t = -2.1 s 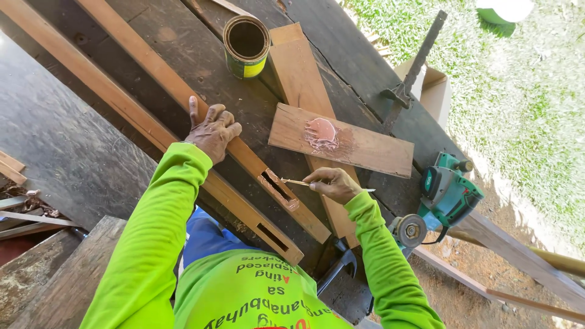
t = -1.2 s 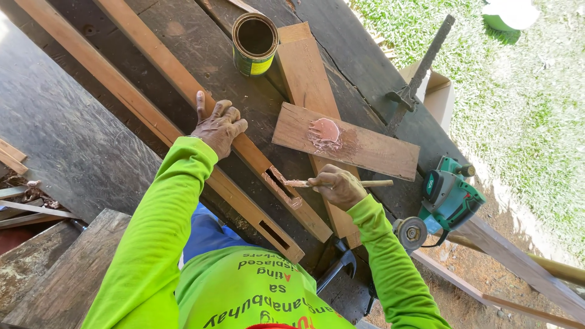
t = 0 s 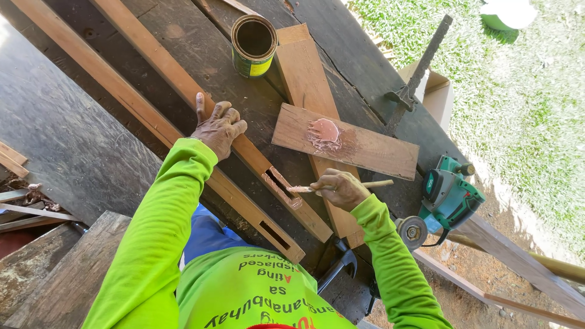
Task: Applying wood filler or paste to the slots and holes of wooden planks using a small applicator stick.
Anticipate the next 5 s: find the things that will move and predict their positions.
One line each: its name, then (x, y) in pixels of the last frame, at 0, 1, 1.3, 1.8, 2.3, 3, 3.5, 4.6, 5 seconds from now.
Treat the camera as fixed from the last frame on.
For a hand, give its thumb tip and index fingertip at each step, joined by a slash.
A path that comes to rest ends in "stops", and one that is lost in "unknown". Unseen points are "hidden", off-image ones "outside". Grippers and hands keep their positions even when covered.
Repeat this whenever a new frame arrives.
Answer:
thin wooden applicator stick: (340, 186) (349, 190) (355, 196) (350, 189) (351, 196) (354, 189) (355, 187) (351, 180) (348, 184)
right hand: (320, 192)/(313, 188) (324, 196)/(319, 191) (328, 200)/(327, 196) (325, 197)/(319, 193) (328, 201)/(325, 198) (329, 194)/(328, 192) (330, 191)/(330, 190) (321, 186)/(320, 185) (343, 187)/(343, 179)

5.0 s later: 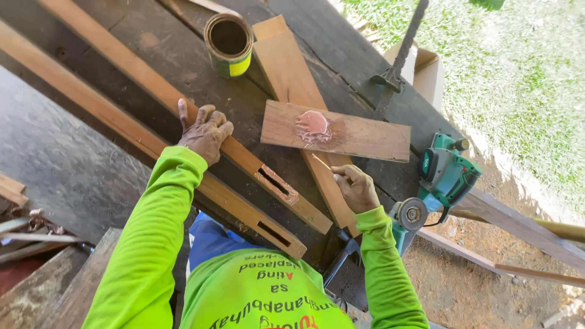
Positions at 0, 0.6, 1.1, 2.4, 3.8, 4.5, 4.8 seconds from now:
thin wooden applicator stick: (338, 175) (346, 156) (351, 163) (369, 169) (351, 264) (353, 263) (343, 261)
long slotted wooden plank with a crack: (154, 146) (154, 146) (154, 146) (154, 146) (191, 166) stops
left hand: (211, 143)/(231, 129) (229, 173)/(236, 136) (252, 146)/(255, 136) (190, 135)/(197, 138) (191, 174)/(209, 159) (192, 176)/(205, 166) (195, 169)/(203, 168)
right hand: (334, 178)/(333, 170) (344, 153)/(342, 147) (337, 153)/(335, 146) (379, 151)/(374, 149) (326, 246)/(328, 248) (321, 243)/(324, 248) (311, 233)/(312, 239)

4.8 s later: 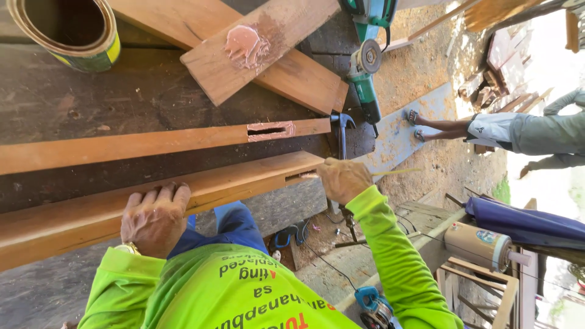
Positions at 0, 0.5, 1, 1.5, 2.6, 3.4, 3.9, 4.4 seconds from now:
thin wooden applicator stick: (363, 174) (351, 182) (349, 191) (346, 202) (355, 203) (367, 201) (352, 209) (353, 201)
right hand: (323, 170)/(324, 173) (314, 178)/(320, 181) (315, 180)/(320, 184) (309, 186)/(311, 190) (326, 186)/(326, 185) (336, 184)/(334, 183) (316, 194)/(313, 190) (322, 186)/(321, 186)

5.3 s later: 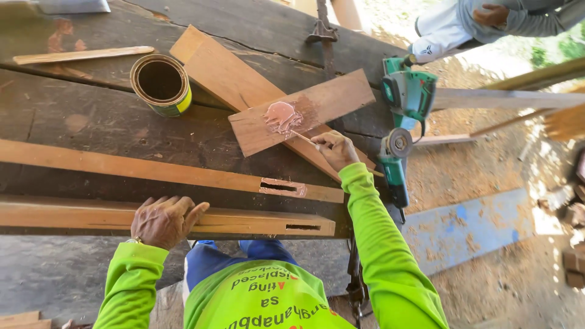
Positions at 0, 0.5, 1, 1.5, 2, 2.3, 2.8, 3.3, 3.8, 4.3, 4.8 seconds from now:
thin wooden applicator stick: (336, 153) (333, 138) (331, 141) (350, 158) (380, 259) (376, 250) (373, 252) (368, 253) (362, 233) (361, 238) (353, 238)
long slotted wooden plank with a crack: (166, 218) (174, 221) (178, 221) (174, 219) (185, 220) (184, 219) (176, 217) (176, 217) (168, 216) stops
left hand: (206, 208)/(189, 213) (199, 204)/(185, 211) (201, 203)/(189, 211) (208, 200)/(195, 209) (198, 233)/(195, 210) stops
right hand: (318, 146)/(314, 139) (314, 134)/(309, 128) (311, 135)/(307, 132) (339, 157)/(334, 149) (350, 238)/(348, 232) (343, 232)/(344, 229) (339, 231)/(345, 236) (336, 229)/(344, 237) (330, 223)/(333, 225) (326, 223)/(331, 227) (315, 220)/(324, 227)

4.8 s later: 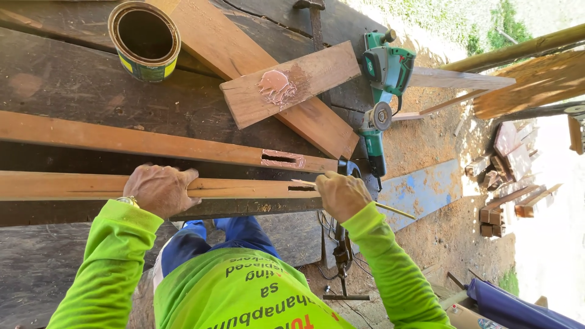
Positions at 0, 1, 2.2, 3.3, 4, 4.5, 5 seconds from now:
thin wooden applicator stick: (355, 197) (354, 184) (325, 115) (359, 139) (337, 235) (370, 202) (362, 199)
long slotted wooden plank with a crack: (165, 187) (169, 187) (165, 184) (180, 183) (183, 186) (181, 184) (178, 182)
left hand: (198, 201)/(188, 182) (202, 199)/(189, 181) (205, 201)/(200, 178) (212, 197)/(208, 171) (209, 199)/(201, 179) stops
right hand: (319, 185)/(326, 191) (320, 180)/(323, 184) (314, 100)/(312, 94) (342, 148)/(347, 146) (345, 212)/(336, 205) (345, 194)/(342, 189) (333, 187)/(336, 190)

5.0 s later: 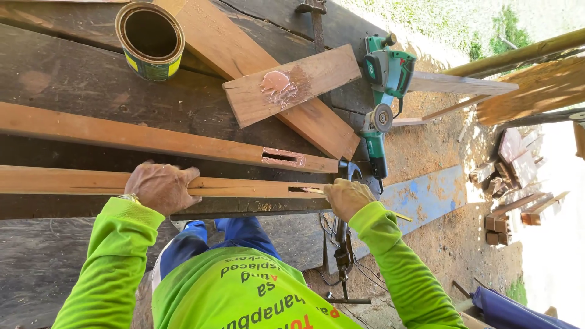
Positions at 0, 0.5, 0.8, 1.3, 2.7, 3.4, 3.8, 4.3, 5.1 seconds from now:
thin wooden applicator stick: (356, 203) (352, 203) (355, 199) (347, 189) (354, 199) (336, 127) (330, 108) (326, 116) (378, 173)
long slotted wooden plank with a crack: (167, 186) (164, 186) (160, 185) (156, 184) (161, 183) (163, 183) (166, 183) (170, 184) (191, 183)
left hand: (198, 201)/(189, 181) (198, 199)/(189, 180) (199, 199)/(190, 180) (200, 203)/(189, 181) (201, 198)/(192, 179) (206, 197)/(197, 178) (209, 198)/(199, 179) (209, 202)/(207, 175) (210, 195)/(197, 179)
right hand: (327, 191)/(330, 194) (323, 193)/(327, 194) (328, 191)/(330, 192) (325, 185)/(324, 186) (334, 193)/(338, 194) (320, 118)/(317, 111) (314, 103)/(311, 96) (309, 109)/(303, 103) (354, 181)/(351, 183)

